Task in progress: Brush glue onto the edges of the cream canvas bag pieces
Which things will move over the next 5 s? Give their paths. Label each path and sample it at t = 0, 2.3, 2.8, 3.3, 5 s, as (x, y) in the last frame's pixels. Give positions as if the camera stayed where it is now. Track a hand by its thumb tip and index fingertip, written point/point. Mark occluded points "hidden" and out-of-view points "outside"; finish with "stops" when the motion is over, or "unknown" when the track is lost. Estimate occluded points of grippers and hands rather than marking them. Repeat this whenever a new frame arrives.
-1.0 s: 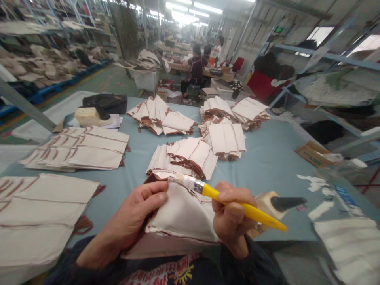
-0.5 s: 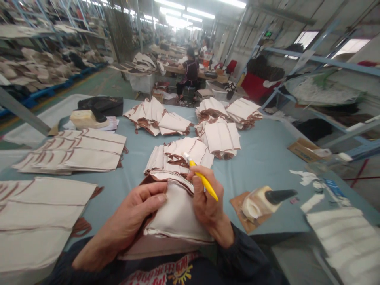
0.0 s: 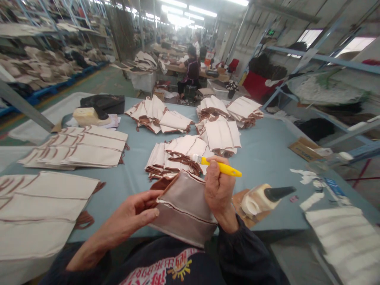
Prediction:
cream canvas bag piece with brown trim: (185, 207) (188, 211) (192, 214) (194, 217) (174, 209)
left hand: (164, 207)/(170, 199) (183, 198)/(180, 203) (187, 195)/(180, 206) (187, 195)/(181, 204) (170, 211)/(178, 219)

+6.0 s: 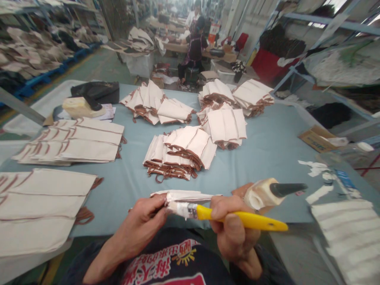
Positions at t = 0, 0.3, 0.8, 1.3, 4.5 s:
yellow-handled glue brush: (226, 217) (227, 205) (224, 201) hidden (224, 186)
cream canvas bag piece with brown trim: (181, 206) (186, 204) (185, 215) (168, 224) (155, 199)
left hand: (171, 208)/(174, 222) (181, 205)/(186, 205) (175, 208)/(183, 205) (161, 211)/(169, 211) (133, 187)/(141, 187)
right hand: (227, 211)/(207, 217) (231, 198)/(215, 203) (226, 202)/(209, 205) unknown

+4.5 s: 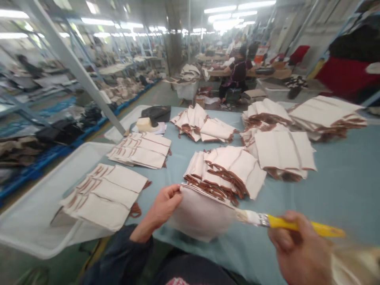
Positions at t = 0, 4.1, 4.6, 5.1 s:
yellow-handled glue brush: (288, 226) (364, 259) (293, 191) (270, 197)
cream canvas bag piece with brown trim: (201, 214) (230, 162) stops
cream canvas bag piece with brown trim: (235, 167) (239, 157) (258, 207) (234, 205)
left hand: (183, 195)/(188, 197) (230, 155)/(229, 155) (231, 206)/(239, 214) (214, 209)/(223, 198)
right hand: (287, 208)/(279, 217) outside/(355, 254) (291, 190)/(280, 184) (270, 196)/(259, 192)

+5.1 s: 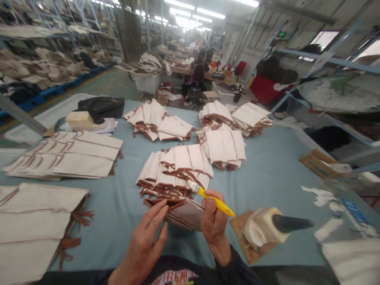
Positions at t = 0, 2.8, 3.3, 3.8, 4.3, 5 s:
yellow-handled glue brush: (211, 199) (267, 239) (283, 257) (266, 259) (284, 255) (220, 265)
cream canvas bag piece with brown trim: (181, 214) hidden hidden (202, 218) (207, 223) (170, 269)
right hand: (210, 199)/(204, 195) (265, 234)/(265, 235) (284, 248)/(278, 251) (265, 261)/(258, 251) (291, 254)/(273, 247) (231, 265)/(207, 262)

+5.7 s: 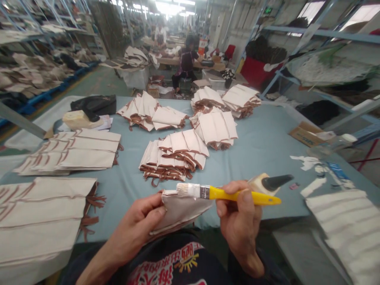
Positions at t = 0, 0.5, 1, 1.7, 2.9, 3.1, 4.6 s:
yellow-handled glue brush: (229, 195) (221, 211) (215, 202) (215, 205) (225, 221) (227, 202) (199, 229)
cream canvas bag piece with brown trim: (178, 212) (179, 191) (179, 190) (181, 193) (176, 195) (174, 196) (177, 221)
left hand: (169, 207)/(176, 215) (168, 210)/(174, 227) (166, 210)/(174, 224) (167, 212)/(174, 228) (169, 216)/(177, 226) (170, 216)/(178, 225) (172, 211)/(178, 206)
right hand: (244, 189)/(224, 194) (237, 194)/(217, 208) (228, 189)/(213, 203) (226, 189)/(211, 204) (222, 207)/(209, 217) (225, 197)/(213, 209) (199, 243)/(186, 236)

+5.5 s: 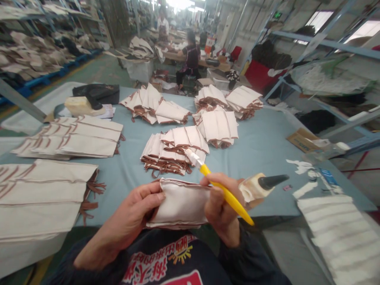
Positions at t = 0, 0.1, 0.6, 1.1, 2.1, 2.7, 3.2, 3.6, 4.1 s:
yellow-handled glue brush: (218, 185) (201, 178) (214, 159) (231, 219) (221, 207) (225, 194) (210, 165) (217, 169) (212, 180)
cream canvas bag piece with brown trim: (181, 204) (178, 205) (182, 191) (175, 208) (176, 196) (181, 193) (186, 195) (177, 192) (178, 197)
left hand: (173, 197)/(176, 196) (175, 197)/(177, 197) (167, 206)/(172, 206) (165, 215)/(167, 230) (167, 202)/(172, 213) (175, 198)/(176, 209) (178, 194)/(182, 201) (170, 182)/(175, 183) (172, 190)/(171, 195)
right hand: (206, 185)/(198, 180) (197, 176)/(189, 170) (212, 154)/(204, 155) (227, 215)/(211, 219) (214, 214)/(198, 215) (229, 189)/(212, 197) (214, 153)/(204, 169) (225, 158)/(210, 169) (210, 178)/(200, 181)

